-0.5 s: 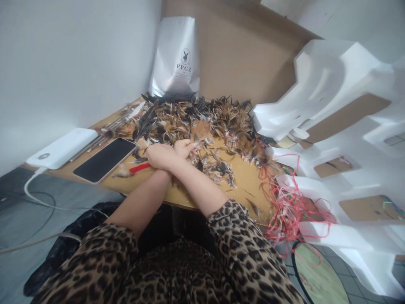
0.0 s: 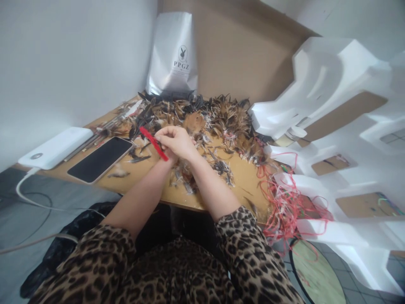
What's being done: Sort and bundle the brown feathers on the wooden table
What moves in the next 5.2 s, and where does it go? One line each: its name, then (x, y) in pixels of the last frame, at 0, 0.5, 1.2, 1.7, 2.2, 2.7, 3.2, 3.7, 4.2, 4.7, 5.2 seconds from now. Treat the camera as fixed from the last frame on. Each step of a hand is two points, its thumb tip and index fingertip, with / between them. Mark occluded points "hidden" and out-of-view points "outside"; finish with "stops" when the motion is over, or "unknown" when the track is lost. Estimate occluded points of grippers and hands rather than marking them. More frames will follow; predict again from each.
brown feather bundle: (185, 123) (172, 116) (177, 116) (177, 116) (186, 120) (188, 122) (197, 126) (186, 116) (196, 129) stops
red feather: (154, 144) (180, 143) (188, 156) (189, 155) (193, 161) stops
right hand: (157, 137)/(156, 138) (184, 138)/(185, 140) (187, 153)/(188, 152) (185, 153)/(184, 153) (184, 151)/(186, 152) (204, 140)/(205, 141) (223, 133)/(225, 135) (204, 144)/(203, 144) (201, 146)/(200, 146) (200, 149)/(197, 148) (201, 148)/(199, 149)

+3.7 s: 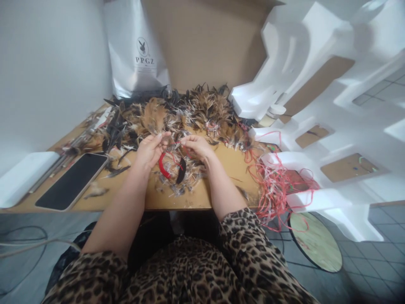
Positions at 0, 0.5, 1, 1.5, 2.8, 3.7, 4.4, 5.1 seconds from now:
brown feather bundle: (156, 117) (171, 128) (171, 129) (170, 128) (178, 136) (185, 134) (182, 139) (186, 134)
left hand: (163, 135)/(165, 136) (173, 144)/(175, 144) (173, 144)/(174, 145) (172, 142)/(174, 143) (176, 149)/(175, 154) (179, 147)/(179, 151) (176, 151)/(178, 156) (178, 146)/(177, 149)
right hand: (181, 143)/(182, 143) (180, 145)/(179, 145) (180, 148)/(178, 147) (181, 147)/(179, 148) (184, 147)/(183, 151) (182, 145)/(182, 147) (177, 148)/(178, 153) (180, 143)/(180, 145)

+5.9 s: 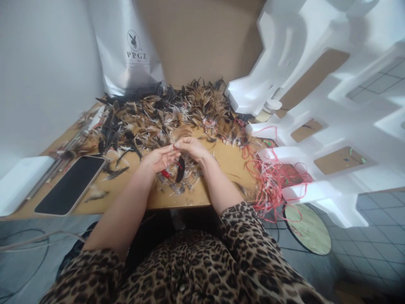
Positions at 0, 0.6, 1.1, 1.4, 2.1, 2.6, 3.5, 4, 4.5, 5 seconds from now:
brown feather bundle: (181, 135) (180, 133) (183, 133) (184, 133) (183, 134) (181, 135) (176, 136) stops

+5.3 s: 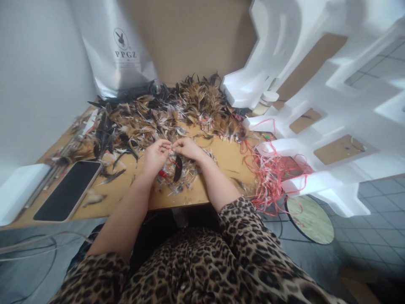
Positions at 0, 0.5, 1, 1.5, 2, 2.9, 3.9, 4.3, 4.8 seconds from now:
brown feather bundle: (169, 136) (169, 136) (172, 138) (175, 129) (169, 132) (167, 129) (233, 128) (232, 129) (226, 127)
left hand: (169, 152)/(171, 145) (169, 150)/(171, 148) (171, 150)/(170, 149) (169, 144)/(165, 144) (172, 147)/(168, 145) (170, 146)/(168, 146) (173, 145)/(172, 141) (170, 144)/(169, 141) (159, 138)/(160, 136)
right hand: (174, 150)/(172, 150) (175, 150)/(173, 151) (182, 145)/(180, 147) (175, 136)/(177, 143) (174, 136)/(172, 141) (168, 141)/(171, 141) (249, 126)/(245, 129) (240, 138)/(238, 139) (237, 124)/(239, 121)

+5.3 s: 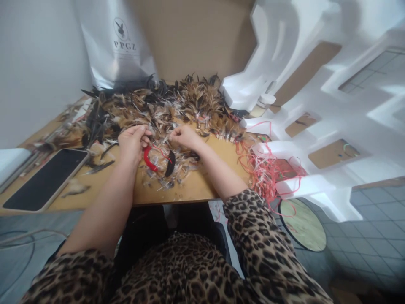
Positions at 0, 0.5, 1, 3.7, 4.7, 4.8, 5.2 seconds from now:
curved black feather: (171, 164) (171, 164) (190, 157) hidden hidden hidden hidden
small bunch of brown feathers: hidden hidden hidden (134, 120) (157, 121) stops
left hand: (146, 128)/(148, 128) (158, 141)/(161, 138) (150, 158)/(154, 157) (137, 119)/(140, 124) (158, 131)/(158, 132) (158, 132)/(158, 132) (158, 134)/(157, 131)
right hand: (172, 138)/(172, 141) (169, 146)/(171, 149) (173, 144)/(174, 146) (158, 153)/(159, 149) (157, 128)/(160, 129) stops

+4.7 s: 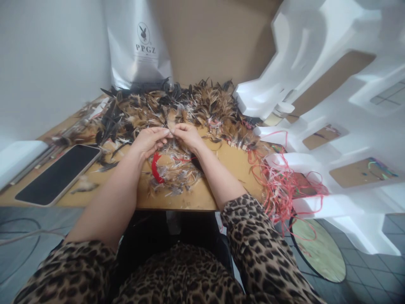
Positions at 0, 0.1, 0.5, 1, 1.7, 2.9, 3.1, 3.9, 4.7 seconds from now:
small bunch of brown feathers: (171, 123) (171, 123) (172, 123) (170, 123) (163, 120) (168, 122) (169, 122) (158, 119) (159, 120)
left hand: (170, 133)/(171, 134) (171, 134)/(170, 134) (170, 136)/(169, 132) (171, 136)/(170, 138) (165, 132)/(165, 132) (169, 134)/(169, 134) (170, 135)/(170, 134) (163, 130)/(161, 129) (164, 131)/(163, 130)
right hand: (170, 130)/(172, 132) (169, 130)/(171, 132) (169, 129)/(174, 132) (168, 129)/(174, 133) (173, 142)/(176, 144) (170, 127)/(172, 129) (169, 127)/(170, 129) (172, 137)/(173, 139) (174, 135)/(176, 140)

